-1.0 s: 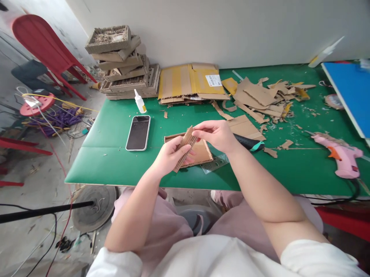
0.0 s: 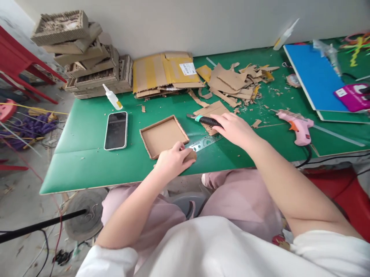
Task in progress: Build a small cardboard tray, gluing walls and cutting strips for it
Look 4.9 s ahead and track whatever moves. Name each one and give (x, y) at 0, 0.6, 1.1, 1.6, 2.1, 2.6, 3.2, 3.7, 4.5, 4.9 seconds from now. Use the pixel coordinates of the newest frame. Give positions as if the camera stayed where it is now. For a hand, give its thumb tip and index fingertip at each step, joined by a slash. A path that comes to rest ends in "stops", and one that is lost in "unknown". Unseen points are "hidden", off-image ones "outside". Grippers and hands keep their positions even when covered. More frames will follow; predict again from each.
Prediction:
narrow cardboard strip: (190, 155) (175, 157) (166, 169) stops
black and teal utility knife: (208, 121) (204, 134) (193, 162) (192, 165) (192, 165) (193, 166) (192, 166) (198, 170) (193, 166) (198, 170)
left hand: (193, 159)/(190, 151) (182, 158)/(180, 151) (180, 164)/(179, 160) (177, 166)/(180, 161) (179, 166)/(181, 159) (178, 168)/(181, 159) stops
right hand: (216, 126)/(212, 115) (202, 138)/(203, 140) (203, 171)/(192, 156) (203, 176)/(192, 163) (203, 177)/(192, 161) (203, 178)/(192, 161) (209, 181)/(190, 161) (215, 189)/(193, 165) (209, 180)/(192, 162) (218, 187)/(193, 166)

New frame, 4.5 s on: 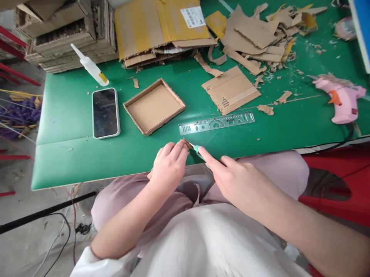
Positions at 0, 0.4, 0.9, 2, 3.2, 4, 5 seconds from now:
black and teal utility knife: (202, 154) (208, 159) (210, 162) (212, 168) (204, 156) (207, 159) (226, 151)
left hand: (186, 154)/(187, 149) (185, 155)/(187, 148) (183, 154)/(189, 147) (187, 153)/(188, 147) (186, 153)/(187, 149) (186, 153)/(188, 147) (179, 164)/(191, 157)
right hand: (222, 170)/(200, 149) (234, 179)/(202, 154) (233, 180)/(204, 157) (229, 185)/(208, 164) (217, 170)/(203, 152) (226, 176)/(203, 155) (228, 161)/(225, 141)

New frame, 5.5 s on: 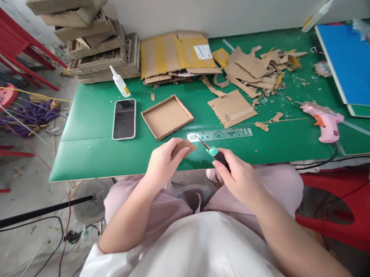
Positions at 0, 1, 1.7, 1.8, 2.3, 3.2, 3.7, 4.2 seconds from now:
narrow cardboard strip: (180, 148) (177, 162) stops
black and teal utility knife: (219, 156) (205, 160) (206, 161) (207, 161) (209, 162) (206, 161) (209, 161) (213, 171)
left hand: (187, 149)/(184, 146) (189, 159)/(191, 152) (190, 158)/(191, 152) (190, 158)/(192, 151) (190, 157)/(190, 149) (189, 159)/(192, 153) (190, 157)/(192, 154) (194, 159)/(192, 153)
right hand: (215, 160)/(212, 152) (212, 167)/(199, 147) (211, 167)/(198, 148) (212, 167)/(198, 148) (213, 170)/(198, 150) (215, 167)/(200, 148) (215, 169)/(198, 149) (228, 181)/(209, 162)

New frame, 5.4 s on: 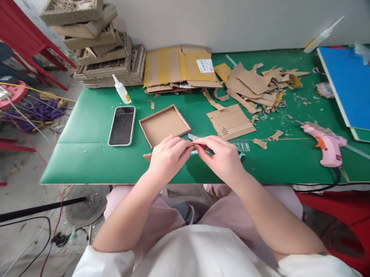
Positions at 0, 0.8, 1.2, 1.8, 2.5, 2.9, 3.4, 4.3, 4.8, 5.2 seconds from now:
narrow cardboard strip: (171, 150) (198, 131) (197, 134) (196, 136) (195, 139) (201, 138) (198, 137) (203, 126) (196, 138) (211, 140)
left hand: (193, 146)/(192, 147) (215, 129)/(216, 132) (212, 131)/(213, 134) (210, 133)/(211, 135) (214, 134)/(211, 142) (211, 135)/(211, 141) (212, 133)/(212, 137) (213, 129)/(215, 124) (208, 124)/(206, 116) (221, 139)/(224, 138)
right hand: (198, 144)/(194, 145) (223, 126)/(218, 128) (221, 128)/(214, 130) (221, 127)/(214, 129) (220, 129)/(216, 134) (222, 130)/(217, 133) (219, 129)/(215, 132) (231, 121)/(227, 121) (254, 119)/(248, 115) (232, 134)/(225, 135)

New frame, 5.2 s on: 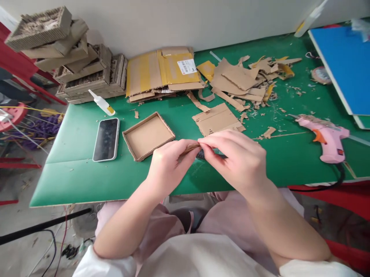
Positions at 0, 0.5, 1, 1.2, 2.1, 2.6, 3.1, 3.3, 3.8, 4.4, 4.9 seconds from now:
narrow cardboard strip: (185, 152) (173, 146) (182, 151) (148, 125) (143, 123) (136, 125) (137, 124) (140, 126) (139, 127) (129, 120) (137, 127)
small shallow cardboard tray: (149, 136) (149, 136) (149, 136) (149, 136) (149, 136) (142, 138) (145, 138) (147, 141) (149, 141) (139, 139) (141, 140)
left hand: (197, 149)/(201, 148) (186, 145)/(189, 142) (191, 147)/(193, 146) (156, 115)/(161, 112) (137, 124)/(138, 121) (120, 135)/(123, 132) (122, 137)/(126, 133) (124, 136)/(129, 133) (125, 136)/(130, 136) (117, 128)/(118, 129) (130, 134)/(132, 131)
right hand: (205, 145)/(197, 147) (214, 128)/(209, 127) (208, 134)/(202, 140) (200, 138)/(199, 142) (153, 117)/(151, 118) (149, 116)/(146, 117) (149, 115)/(144, 117) (154, 117)/(149, 118) (150, 122)/(149, 122) (142, 114)/(138, 115) (150, 121)/(148, 122)

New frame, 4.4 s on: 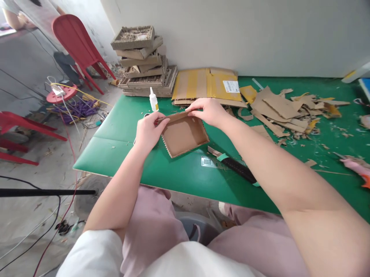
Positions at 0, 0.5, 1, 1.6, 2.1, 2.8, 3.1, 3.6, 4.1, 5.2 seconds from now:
narrow cardboard strip: (176, 117) (177, 126) (174, 114) (221, 150) (216, 154) (197, 169) (206, 168) (213, 170) (222, 168) (223, 167)
black and teal utility knife: (234, 165) (234, 165) (234, 165) (234, 165) (234, 165) (238, 152) (251, 151) (246, 159) (248, 160) (249, 165)
clear plastic stencil ruler: (223, 165) (223, 165) (223, 165) (223, 165) (223, 165) (226, 153) (234, 157) (230, 154) (231, 157) (236, 173)
left hand: (167, 121)/(165, 122) (170, 129)/(171, 127) (168, 117)/(165, 116) (209, 156)/(203, 154) (196, 164)/(207, 159) (190, 166)/(188, 158) (196, 163)/(191, 154) (218, 191)/(215, 173) (223, 187)/(223, 171) (215, 186)/(222, 179)
right hand: (189, 114)/(184, 115) (190, 123)/(187, 124) (187, 117)/(187, 117) (230, 150)/(233, 145) (239, 151)/(232, 146) (241, 160)/(241, 154) (248, 161)/(251, 152) (250, 169)/(250, 159) (249, 169)/(250, 163) (243, 177)/(242, 165)

